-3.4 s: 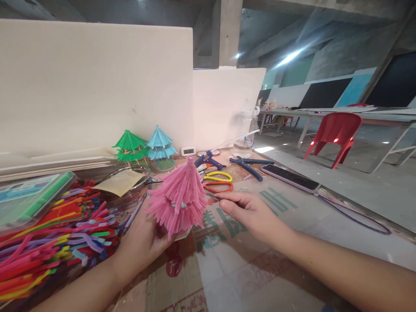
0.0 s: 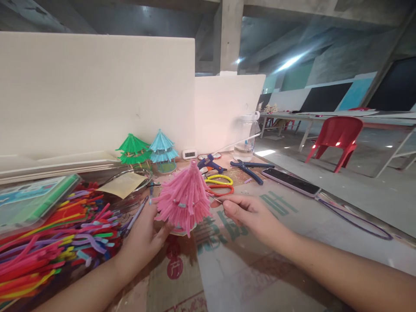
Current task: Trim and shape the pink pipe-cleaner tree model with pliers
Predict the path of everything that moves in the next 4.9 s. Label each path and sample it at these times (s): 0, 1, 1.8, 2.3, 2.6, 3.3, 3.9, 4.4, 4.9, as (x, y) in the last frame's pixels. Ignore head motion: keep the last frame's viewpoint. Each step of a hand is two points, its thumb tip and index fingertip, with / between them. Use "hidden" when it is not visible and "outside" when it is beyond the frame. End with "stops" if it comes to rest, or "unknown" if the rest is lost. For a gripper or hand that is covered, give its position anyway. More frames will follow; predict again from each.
right hand: (221, 200)/(216, 215) (220, 203)/(214, 220) (220, 202)/(228, 223) (220, 203)/(231, 222) (220, 203)/(231, 222) (220, 201)/(228, 221) (221, 201)/(225, 222) (220, 202)/(218, 217) (219, 201)/(224, 219)

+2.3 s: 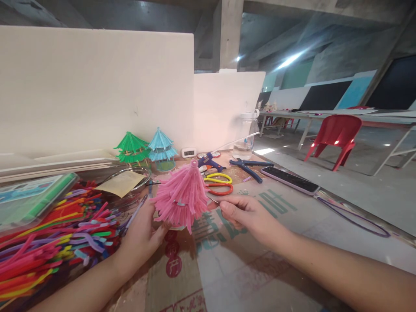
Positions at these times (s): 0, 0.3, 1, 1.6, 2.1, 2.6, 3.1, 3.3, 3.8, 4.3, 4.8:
right hand: (219, 201)/(230, 221) (218, 201)/(229, 221) (219, 200)/(226, 220) (220, 200)/(224, 220) (218, 200)/(217, 216) (217, 199)/(222, 218) (219, 197)/(231, 218) stops

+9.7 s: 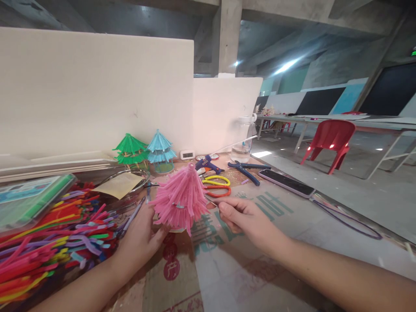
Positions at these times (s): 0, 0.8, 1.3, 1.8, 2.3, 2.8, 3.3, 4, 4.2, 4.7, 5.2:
right hand: (218, 202)/(223, 219) (217, 200)/(229, 222) (217, 201)/(232, 225) (218, 201)/(227, 220) (217, 201)/(230, 223) (218, 201)/(229, 222) (217, 202)/(229, 223) (217, 203)/(219, 220) (217, 204)/(222, 223) (217, 203)/(231, 226) (217, 204)/(222, 222)

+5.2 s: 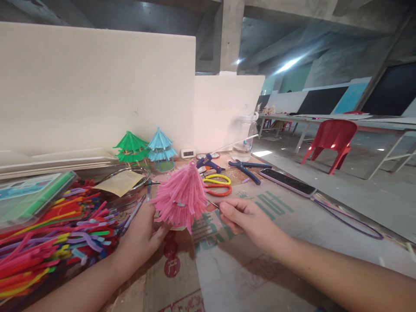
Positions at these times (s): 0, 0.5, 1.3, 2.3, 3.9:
thin metal hand tool: (214, 203) (212, 204) (212, 203) (218, 187) (207, 185)
right hand: (218, 202)/(223, 220) (217, 202)/(225, 221) (217, 202)/(228, 222) (206, 192)/(225, 197) (208, 189)/(209, 197)

